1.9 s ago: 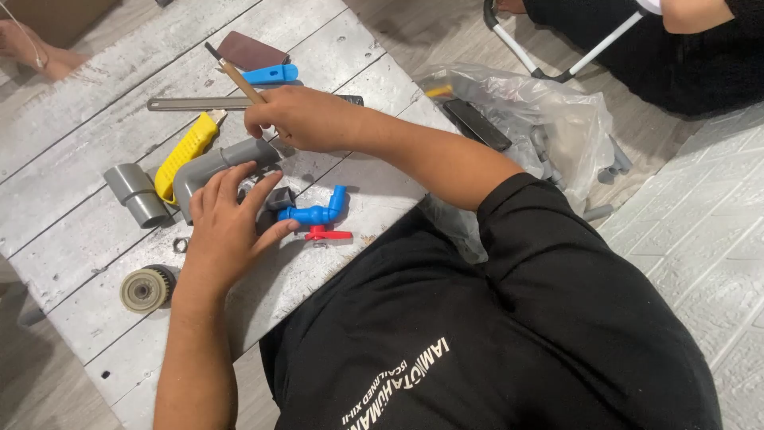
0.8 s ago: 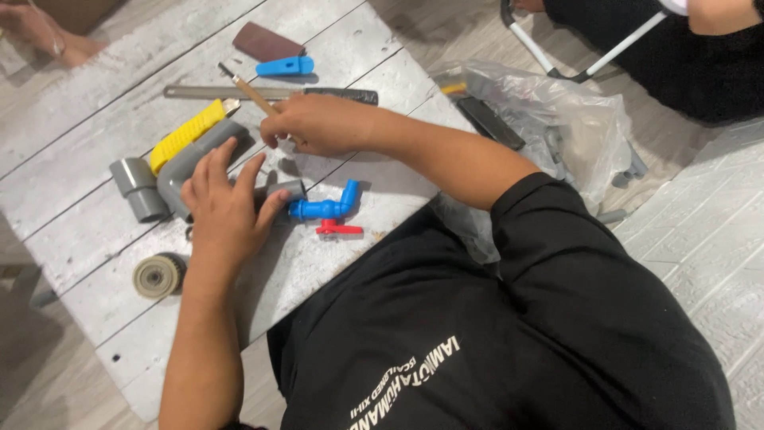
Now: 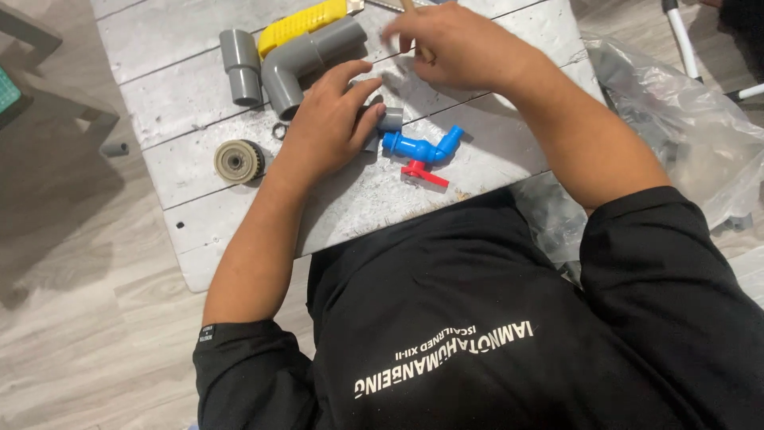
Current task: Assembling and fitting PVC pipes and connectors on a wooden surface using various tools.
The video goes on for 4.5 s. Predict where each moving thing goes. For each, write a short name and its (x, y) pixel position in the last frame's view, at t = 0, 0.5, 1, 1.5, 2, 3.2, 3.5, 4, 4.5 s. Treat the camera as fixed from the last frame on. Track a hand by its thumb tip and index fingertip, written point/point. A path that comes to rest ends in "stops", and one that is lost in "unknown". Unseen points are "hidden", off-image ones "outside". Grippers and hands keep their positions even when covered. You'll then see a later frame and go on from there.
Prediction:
wooden-handled carving tool: (415, 24) (440, 19) hidden hidden hidden hidden hidden hidden hidden
right hand: (416, 61)/(389, 36) outside/(429, 11) (417, 2)/(412, 46) (411, 18)/(401, 49) (429, 6)/(423, 52) (407, 8)/(428, 53) (410, 13)/(438, 53) outside/(433, 46) (423, 5)/(450, 37)

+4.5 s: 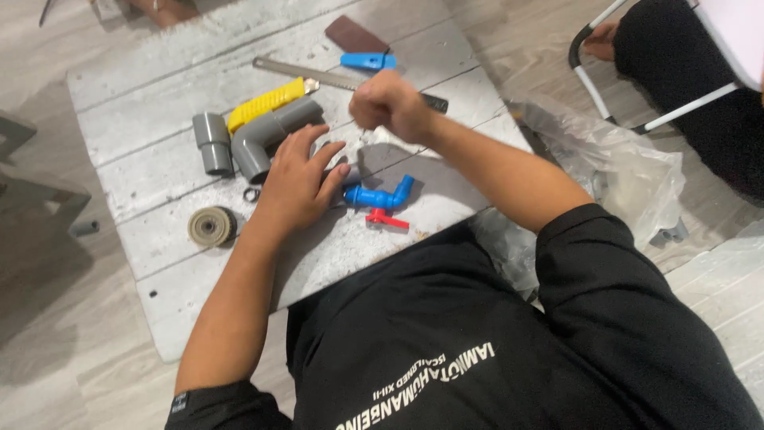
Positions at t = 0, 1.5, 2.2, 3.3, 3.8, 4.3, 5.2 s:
left hand: (345, 169)/(340, 145) (322, 170)/(325, 148) (323, 170)/(324, 145) (324, 169)/(325, 148) (316, 170)/(326, 149) (316, 171)/(322, 148) (309, 179)/(310, 130)
right hand: (367, 95)/(391, 116) (344, 101)/(373, 125) (336, 106)/(367, 128) (342, 94)/(370, 114) (348, 94)/(375, 115) (348, 92)/(379, 116) (339, 119)/(347, 137)

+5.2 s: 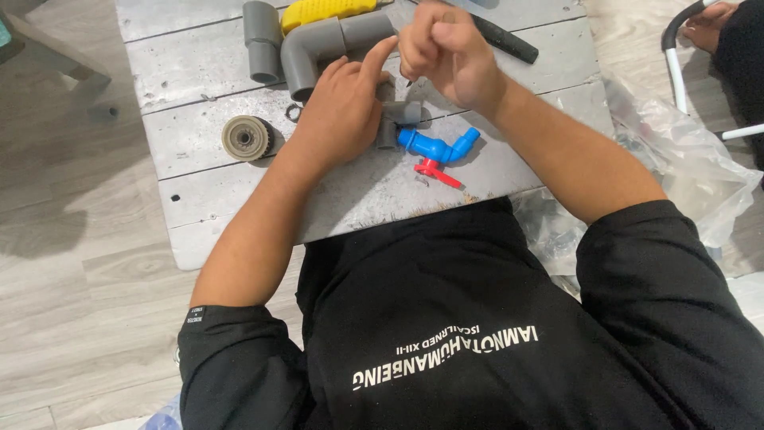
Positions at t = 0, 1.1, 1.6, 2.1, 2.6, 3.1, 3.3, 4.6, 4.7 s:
gray PVC elbow with pipe: (326, 39) (326, 39) (326, 39) (326, 39) (326, 39) (326, 39) (326, 39) (341, 43) (341, 44)
wooden-handled carving tool: (417, 72) hidden hidden hidden hidden hidden hidden (476, 63) (476, 63)
left hand: (368, 103)/(387, 41) (373, 106)/(392, 34) (386, 95)/(416, 25) (387, 100)/(417, 35) (370, 105)/(391, 33) (369, 104)/(393, 37) (371, 104)/(395, 39) (353, 68)/(335, 17) (356, 71)/(332, 14)
right hand: (435, 30)/(435, 58) (416, 41)/(435, 78) (418, 35)/(432, 80) (430, 23)/(430, 79) (414, 54)/(431, 93) (429, 28)/(439, 76) (433, 27)/(440, 78) (463, 1)/(476, 3) outside

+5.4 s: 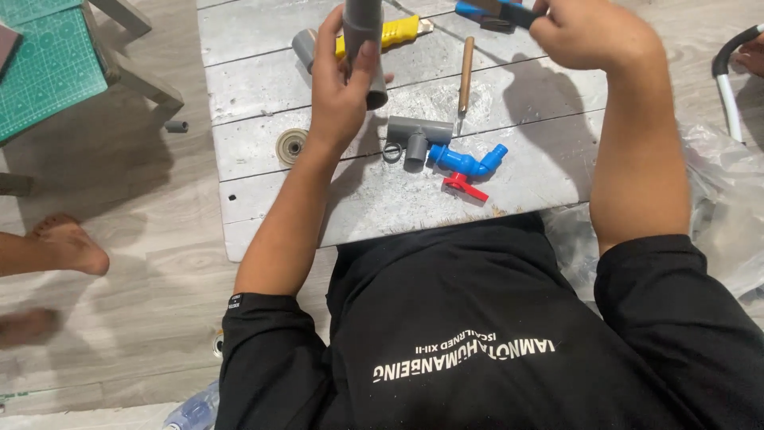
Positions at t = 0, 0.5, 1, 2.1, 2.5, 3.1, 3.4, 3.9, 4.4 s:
gray PVC elbow with pipe: (364, 42) (366, 49) (373, 45) (351, 47) (387, 64) (360, 51) (346, 47) stops
hacksaw blade with black handle: (483, 6) (391, 14) (407, 38) (399, 37) (361, 103) (410, 39) (396, 37) (386, 51) (376, 45)
left hand: (370, 48)/(353, 6) (382, 60)/(372, 36) (389, 66)/(371, 42) (373, 65)/(347, 25) (405, 86)/(391, 52) (395, 69)/(385, 55) (392, 70)/(382, 42) (398, 72)/(400, 63) (397, 75)/(387, 45)
right hand: (546, 28)/(545, 30) (454, 32)/(469, 30) (481, 13)/(477, 25) (491, 2)/(478, 20) (454, 35)/(446, 50) (505, 4)/(494, 18) outside/(494, 25) (494, 9)/(483, 28) (483, 15)/(476, 55)

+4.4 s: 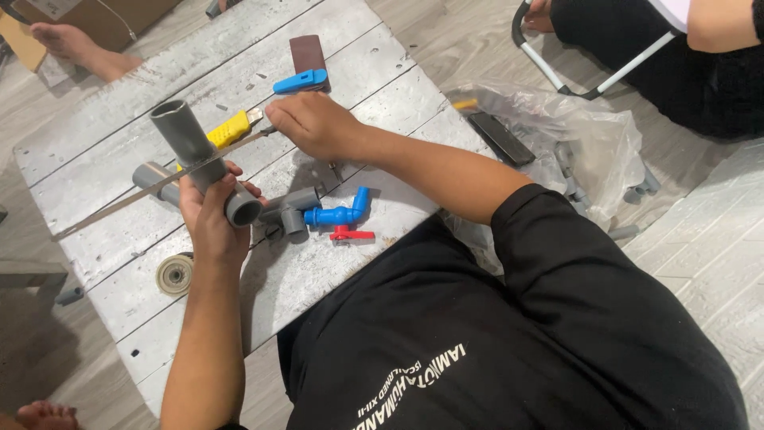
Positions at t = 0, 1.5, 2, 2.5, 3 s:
gray PVC elbow with pipe: (203, 164) (219, 170) (223, 172) (157, 169) (174, 160)
hacksaw blade with black handle: (191, 168) (196, 183) (192, 192) (220, 130) (246, 139)
blue-handled cutting pliers: hidden hidden hidden (469, 41) (431, 111)
left hand: (227, 179)/(213, 158) (239, 177)/(217, 153) (244, 178)/(219, 152) (182, 176)/(175, 166) (195, 169)/(161, 163)
right hand: (270, 109)/(290, 133) (269, 130)/(294, 150) (267, 132)/(293, 153) (287, 125)/(302, 120) (423, 91)/(457, 41)

